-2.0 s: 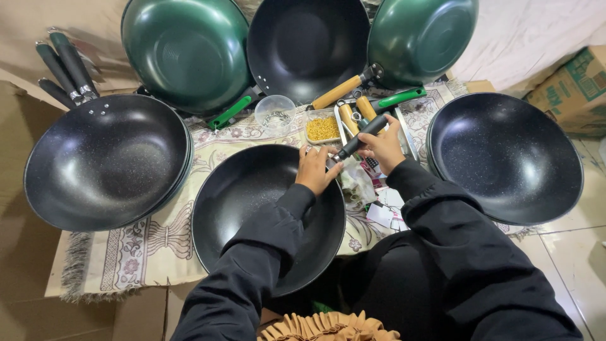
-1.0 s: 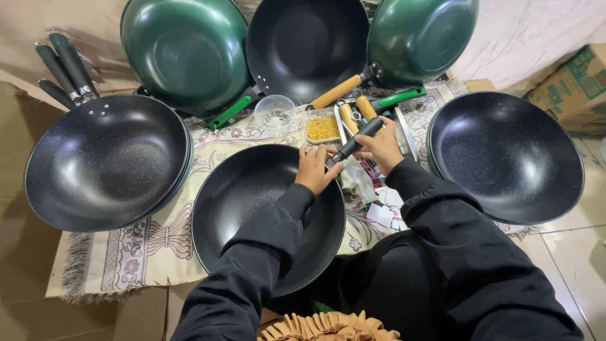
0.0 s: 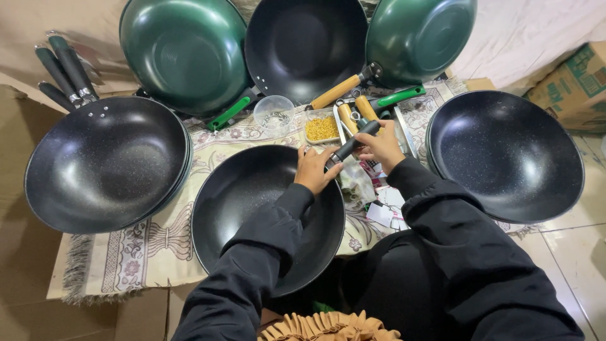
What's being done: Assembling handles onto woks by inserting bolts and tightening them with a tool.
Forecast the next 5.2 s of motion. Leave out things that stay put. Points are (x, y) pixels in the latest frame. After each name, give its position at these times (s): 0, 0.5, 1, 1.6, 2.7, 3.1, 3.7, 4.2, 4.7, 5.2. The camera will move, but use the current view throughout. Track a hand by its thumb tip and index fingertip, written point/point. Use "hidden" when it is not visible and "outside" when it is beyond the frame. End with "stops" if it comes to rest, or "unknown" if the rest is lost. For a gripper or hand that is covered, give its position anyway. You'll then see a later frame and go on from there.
black speckled wok: (268, 221) (268, 220) (266, 221) (264, 227) (261, 232) stops
long eye bolt with dark green end cap: hidden hidden hidden hidden hidden (386, 104) (379, 83) (401, 92) (427, 100) (405, 107)
left hand: (343, 167)/(338, 148) (344, 166)/(335, 150) (351, 161)/(334, 156) (347, 160)/(332, 160) stops
right hand: (356, 135)/(378, 122) (379, 118)/(381, 118) (377, 122)/(374, 123) (371, 123)/(367, 124) (364, 137)/(365, 125) (378, 102)/(392, 97) (380, 77)/(399, 68) (411, 79)/(429, 72) (442, 88)/(457, 86) (415, 96)/(427, 92)

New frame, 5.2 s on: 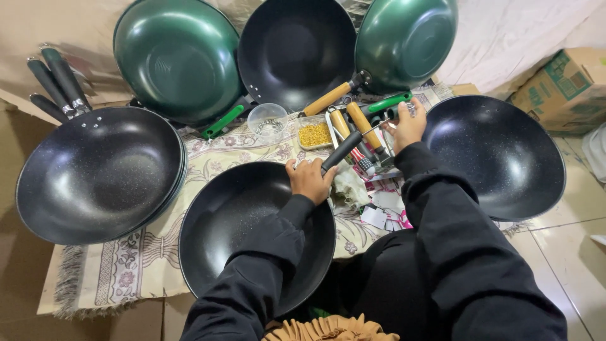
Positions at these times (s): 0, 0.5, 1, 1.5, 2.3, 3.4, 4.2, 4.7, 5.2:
long eye bolt with dark green end cap: (395, 112) (363, 123) (362, 128) (360, 130) (356, 133) stops
right hand: (404, 102)/(416, 97) (365, 114)/(372, 104) (362, 122)/(368, 109) (362, 116)/(368, 108) (362, 121)/(361, 119) (367, 124)/(363, 111) (371, 125)/(368, 110) (364, 115)/(365, 121) (365, 116)/(369, 115)

